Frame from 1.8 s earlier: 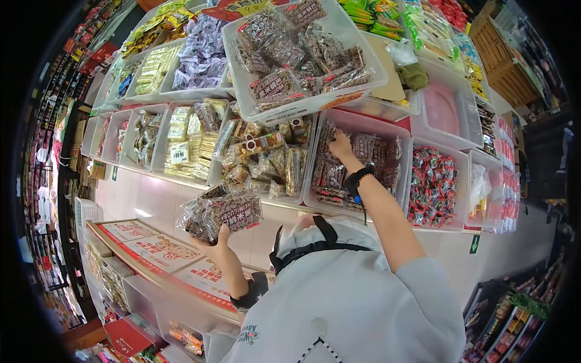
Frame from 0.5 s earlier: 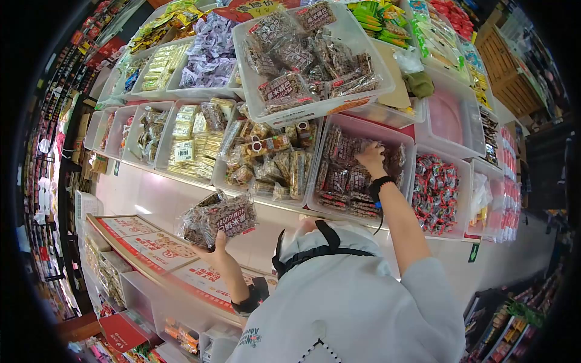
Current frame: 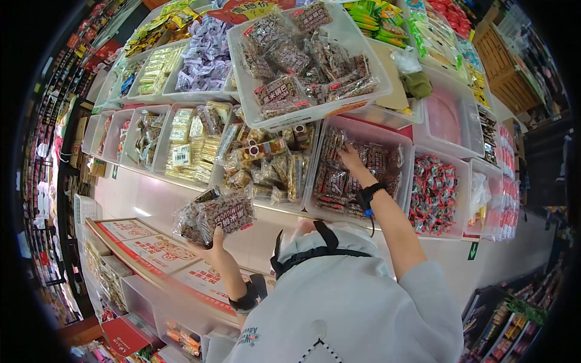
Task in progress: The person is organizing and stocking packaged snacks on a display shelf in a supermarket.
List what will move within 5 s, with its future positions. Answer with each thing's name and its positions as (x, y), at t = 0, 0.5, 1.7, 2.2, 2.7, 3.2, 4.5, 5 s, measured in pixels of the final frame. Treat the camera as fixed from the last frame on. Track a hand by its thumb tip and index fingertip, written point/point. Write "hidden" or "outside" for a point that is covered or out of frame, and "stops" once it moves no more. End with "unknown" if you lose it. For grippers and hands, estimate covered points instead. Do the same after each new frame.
bunch of dark rice-cracker packets: (215, 217) (216, 214) (240, 206) (253, 212) (239, 209) (247, 202) (277, 208) (261, 195)
dark rice-cracker packet: hidden hidden (262, 215) (301, 187) (339, 148) (341, 144) hidden hidden
left hand: (216, 226)/(187, 228) (218, 224)/(189, 224) (243, 219)/(214, 210) (262, 222)/(234, 207) (244, 216)/(218, 209) (239, 211)/(224, 202) (255, 212)/(256, 196) (236, 204)/(237, 190)
right hand: (336, 149)/(344, 143) (327, 149)/(344, 141) (272, 239)/(268, 181) (304, 215)/(305, 171) (351, 145)/(349, 146) (341, 153)/(351, 142) (283, 218)/(286, 192) (315, 194)/(309, 191)

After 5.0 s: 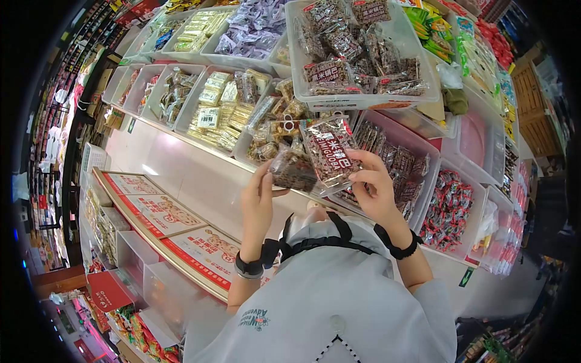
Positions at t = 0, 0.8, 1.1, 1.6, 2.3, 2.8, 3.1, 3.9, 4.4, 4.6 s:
bunch of dark rice-cracker packets: (292, 171) (317, 185) (328, 170) (292, 159) (296, 170) (302, 229) (314, 257) (235, 267) (272, 271) (277, 269)
left hand: (267, 174)/(270, 161) (289, 179)/(297, 169) (301, 179)/(309, 174) (282, 171)/(286, 167) (293, 177)/(285, 165) (292, 242)/(288, 230) (306, 270)/(301, 264) (236, 272)/(232, 271) (271, 275)/(268, 275) (276, 272)/(273, 272)
right hand: (353, 180)/(352, 175) (342, 188)/(340, 159) (341, 170)/(346, 156) (338, 179)/(338, 173) (347, 185)/(347, 179) (313, 231)/(305, 217) (322, 257)/(315, 247) (270, 219)/(267, 217) (288, 202)/(285, 201) (286, 203)/(282, 203)

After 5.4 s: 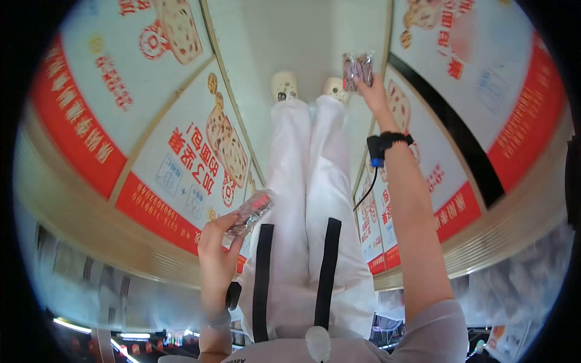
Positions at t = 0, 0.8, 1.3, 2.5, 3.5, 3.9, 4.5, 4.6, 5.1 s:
bunch of dark rice-cracker packets: (249, 213) hidden outside (437, 341) (433, 349) (446, 342) (448, 345) (448, 354) (456, 360)
dark rice-cracker packet: (358, 71) (423, 332) (408, 337) hidden hidden hidden hidden hidden hidden
small stack of dark rice-cracker packets: hidden hidden hidden hidden (524, 334) (523, 331) outside outside outside

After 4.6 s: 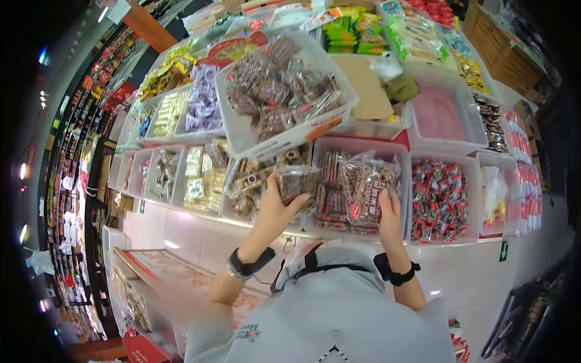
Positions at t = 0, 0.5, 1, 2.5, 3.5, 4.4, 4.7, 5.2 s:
bunch of dark rice-cracker packets: (370, 189) (328, 202) hidden hidden hidden hidden hidden hidden
small stack of dark rice-cracker packets: (297, 184) (295, 199) (303, 206) (270, 219) (284, 215) (280, 205) (284, 209) (289, 211)
dark rice-cracker packet: hidden hidden (322, 206) (349, 165) (355, 164) hidden hidden hidden
dark rice-cracker packet: hidden hidden hidden hidden hidden (310, 197) (362, 162) (357, 164)
left hand: (305, 195)/(280, 172) (305, 205)/(285, 192) (308, 212)/(281, 195) (267, 223)/(247, 213) (277, 221)/(254, 210) (285, 215)/(267, 201) (289, 215)/(270, 201) (292, 214)/(273, 199)
right hand: (382, 191)/(378, 182) (330, 203)/(334, 190) (318, 226)/(335, 189) (346, 171)/(355, 157) (343, 169)/(352, 156) (306, 220)/(315, 184) (358, 166)/(364, 163) (357, 165)/(362, 157)

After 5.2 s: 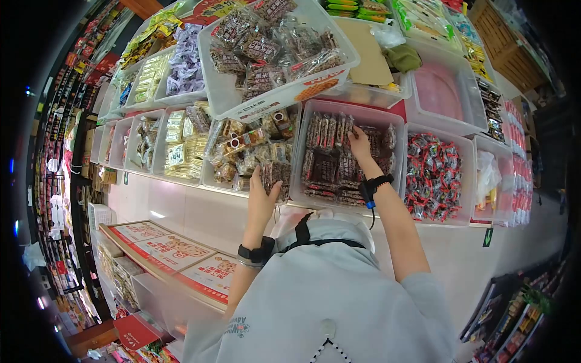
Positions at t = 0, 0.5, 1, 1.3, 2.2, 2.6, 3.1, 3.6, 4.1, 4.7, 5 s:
small stack of dark rice-cracker packets: (275, 179) (274, 179) (285, 172) (298, 193) (359, 206) (374, 230) (416, 250) (445, 216) (399, 185) (327, 160) (331, 157)
thick stack of dark rice-cracker packets: hidden hidden hidden hidden (281, 46) (316, 60) (316, 66) (310, 47) (278, 181) (286, 198) (253, 209)
left hand: (279, 183)/(258, 166) (277, 184)/(256, 166) (286, 187)/(258, 160) (290, 208)/(276, 171) (263, 66)/(264, 46) (317, 73)/(309, 58) (310, 83)/(304, 61) (272, 75)/(267, 38) (256, 181)/(270, 167) (267, 189)/(278, 179) (235, 211)/(245, 197)
right hand: (349, 132)/(355, 125) (347, 134)/(354, 123) (286, 179)/(296, 153) (304, 202)/(303, 159) (350, 216)/(375, 201) (360, 240)/(388, 232) (406, 259)/(430, 248) (429, 236)/(445, 219) (393, 203)/(413, 180) (330, 176)/(348, 150) (329, 175)/(344, 148)

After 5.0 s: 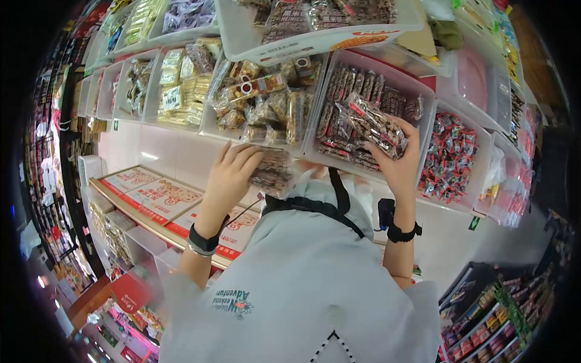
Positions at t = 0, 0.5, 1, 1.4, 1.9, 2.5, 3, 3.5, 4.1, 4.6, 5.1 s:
small stack of dark rice-cracker packets: (375, 125) (337, 127) (345, 133) (347, 131) (355, 122) (325, 179) hidden hidden hidden hidden hidden
thick stack of dark rice-cracker packets: (271, 170) (300, 164) (324, 167) (331, 171) (336, 167) (329, 165) (323, 164) (324, 166) (323, 168) (326, 163) (329, 158)
left hand: (248, 170)/(262, 155) (274, 154)/(290, 142) (303, 158)/(318, 141) (308, 152)/(329, 146) (311, 156)/(334, 143) (305, 171)/(322, 157) (251, 152)/(253, 150) (280, 182)/(281, 177) (255, 190)/(254, 186) (295, 171)/(322, 149) (306, 169)/(322, 142)
right hand: (369, 145)/(392, 119) (336, 148)/(356, 115) (346, 160)/(358, 121) (352, 148)/(361, 123) (361, 140)/(374, 119) (334, 199)/(342, 134) (336, 204)/(330, 164) (339, 203)/(334, 170) (337, 206)/(334, 173) (336, 199)/(337, 167) (348, 143)/(342, 139)

